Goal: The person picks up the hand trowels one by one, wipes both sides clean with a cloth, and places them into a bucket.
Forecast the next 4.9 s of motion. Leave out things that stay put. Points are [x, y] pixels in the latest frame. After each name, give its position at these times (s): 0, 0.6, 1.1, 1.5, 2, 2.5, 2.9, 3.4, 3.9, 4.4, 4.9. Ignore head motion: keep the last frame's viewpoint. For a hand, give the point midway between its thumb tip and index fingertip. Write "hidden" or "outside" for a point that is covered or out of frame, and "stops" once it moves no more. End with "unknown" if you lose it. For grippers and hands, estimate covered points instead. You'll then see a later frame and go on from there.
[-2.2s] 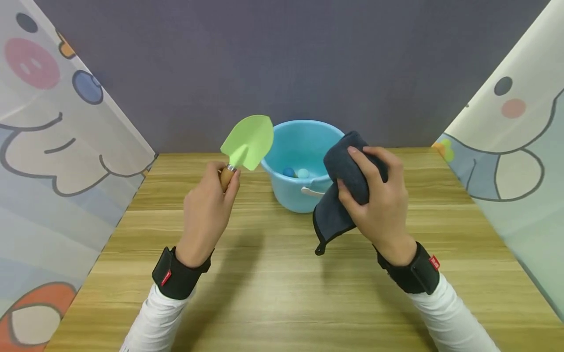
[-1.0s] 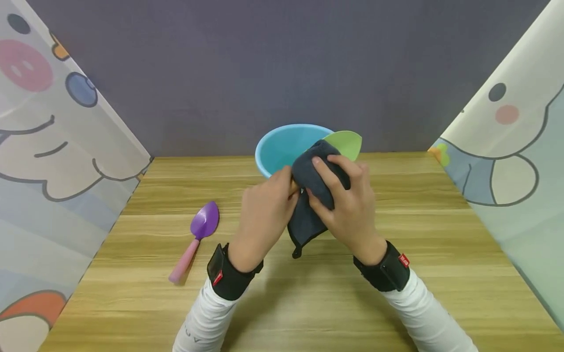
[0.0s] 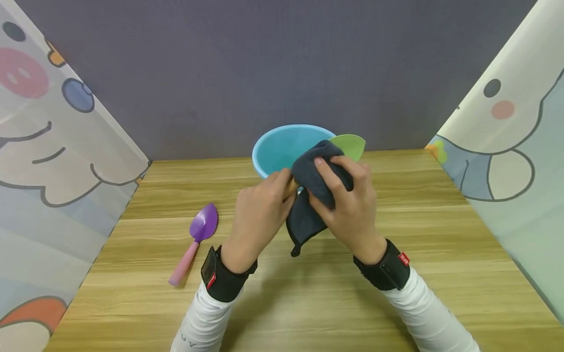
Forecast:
green trowel with wooden handle: [313, 169] [313, 170] [310, 169] [309, 169] [306, 168] [306, 168] [305, 168] [302, 164] [299, 160] [296, 157] [304, 163]
dark gray cloth: [316, 187] [328, 182] [336, 178] [344, 173] [351, 169] [352, 168] [349, 168] [358, 163] [363, 162] [362, 163] [367, 161]
right hand: [315, 174] [326, 167] [337, 161] [347, 154] [359, 148] [361, 147] [356, 147] [364, 141] [371, 138] [370, 139] [375, 138]

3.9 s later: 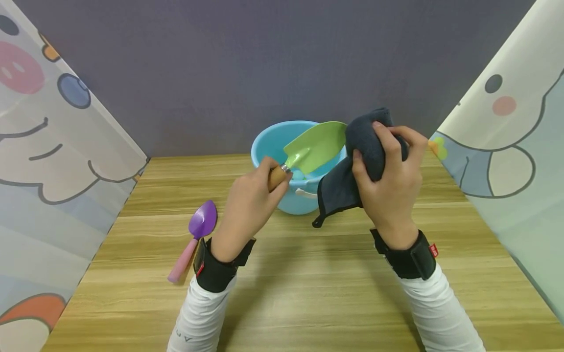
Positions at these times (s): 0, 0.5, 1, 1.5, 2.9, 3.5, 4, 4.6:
green trowel with wooden handle: [299, 157] [296, 154] [304, 161] [313, 174] [312, 170] [310, 168] [315, 168] [316, 171]
dark gray cloth: [364, 159] [363, 160] [367, 158] [354, 166] [320, 152] [319, 152] [328, 153] [328, 152]
left hand: [281, 176] [282, 173] [287, 175] [297, 181] [295, 175] [293, 173] [294, 176] [294, 178]
right hand: [372, 135] [371, 136] [376, 135] [360, 144] [308, 169] [311, 167] [321, 161] [319, 168]

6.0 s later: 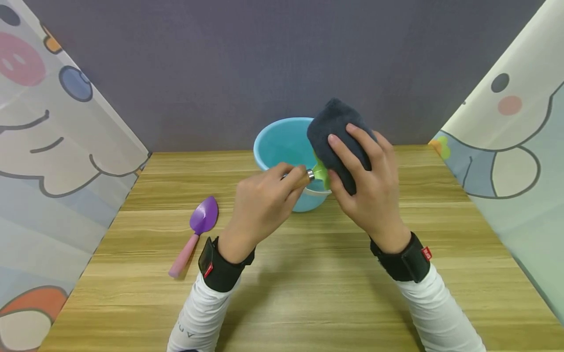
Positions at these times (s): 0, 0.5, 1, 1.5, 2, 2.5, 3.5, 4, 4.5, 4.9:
green trowel with wooden handle: [323, 172] [325, 172] [325, 175] [326, 174] [321, 172] [321, 171] [312, 163] [308, 153] [315, 164] [315, 169]
dark gray cloth: [343, 145] [345, 145] [346, 148] [358, 144] [364, 143] [364, 143] [395, 136] [411, 136] [325, 162] [324, 162]
left hand: [306, 177] [306, 178] [308, 179] [307, 178] [303, 176] [303, 175] [292, 169] [290, 168] [298, 182] [291, 189]
right hand: [335, 153] [335, 155] [335, 160] [348, 151] [355, 148] [353, 151] [390, 127] [404, 141] [320, 181] [313, 180]

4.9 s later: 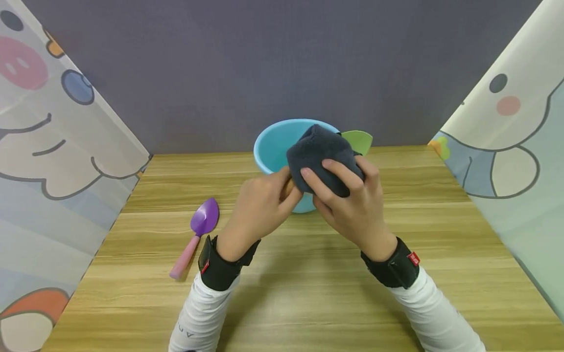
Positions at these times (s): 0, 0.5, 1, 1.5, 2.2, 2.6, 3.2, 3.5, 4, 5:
green trowel with wooden handle: [316, 169] [315, 169] [317, 168] [317, 168] [311, 165] [294, 153] [296, 156] [296, 164] [296, 177] [298, 178]
dark gray cloth: [324, 162] [326, 161] [334, 158] [344, 155] [367, 143] [378, 140] [373, 144] [373, 144] [366, 145] [352, 152]
left hand: [292, 189] [290, 190] [295, 192] [297, 192] [293, 182] [276, 164] [285, 152] [288, 162] [287, 161] [198, 219]
right hand: [313, 181] [315, 177] [322, 169] [335, 159] [360, 141] [370, 136] [366, 138] [366, 138] [359, 140] [347, 146]

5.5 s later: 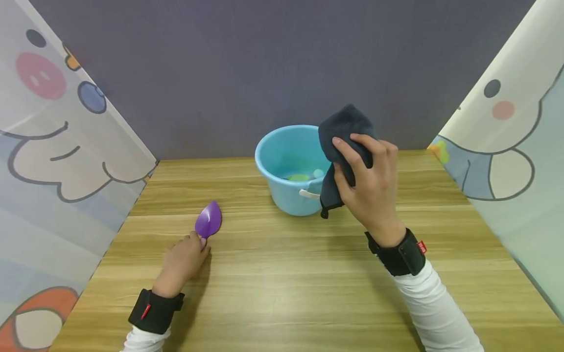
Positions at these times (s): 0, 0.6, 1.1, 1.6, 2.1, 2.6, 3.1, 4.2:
purple trowel with pink handle: [202, 240] [207, 220] [228, 184] [280, 160] [310, 169] [311, 168] [310, 172] [304, 171]
dark gray cloth: [345, 154] [340, 157] [338, 158] [339, 159] [327, 164] [326, 164] [326, 163] [341, 154]
left hand: [196, 251] [199, 228] [221, 193] [272, 169] [301, 173] [303, 175] [302, 176] [298, 177]
right hand: [338, 149] [335, 153] [333, 156] [333, 161] [319, 169] [317, 167] [320, 165] [334, 154]

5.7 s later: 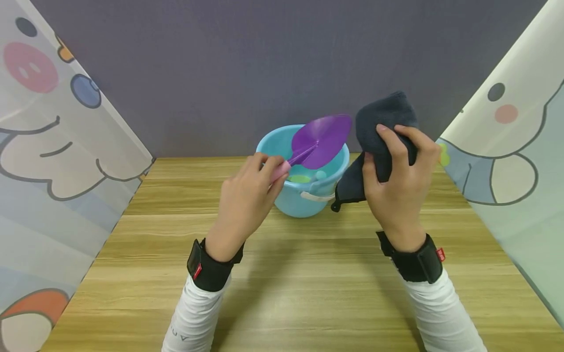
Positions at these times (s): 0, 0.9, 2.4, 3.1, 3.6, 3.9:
purple trowel with pink handle: [290, 163] [291, 162] [310, 183] stops
dark gray cloth: [382, 144] [338, 170] [329, 173] [342, 164] [356, 160] [362, 158]
left hand: [283, 169] [286, 169] [302, 189] stops
right hand: [382, 137] [333, 180] [323, 179] [339, 168] [352, 160] [359, 157]

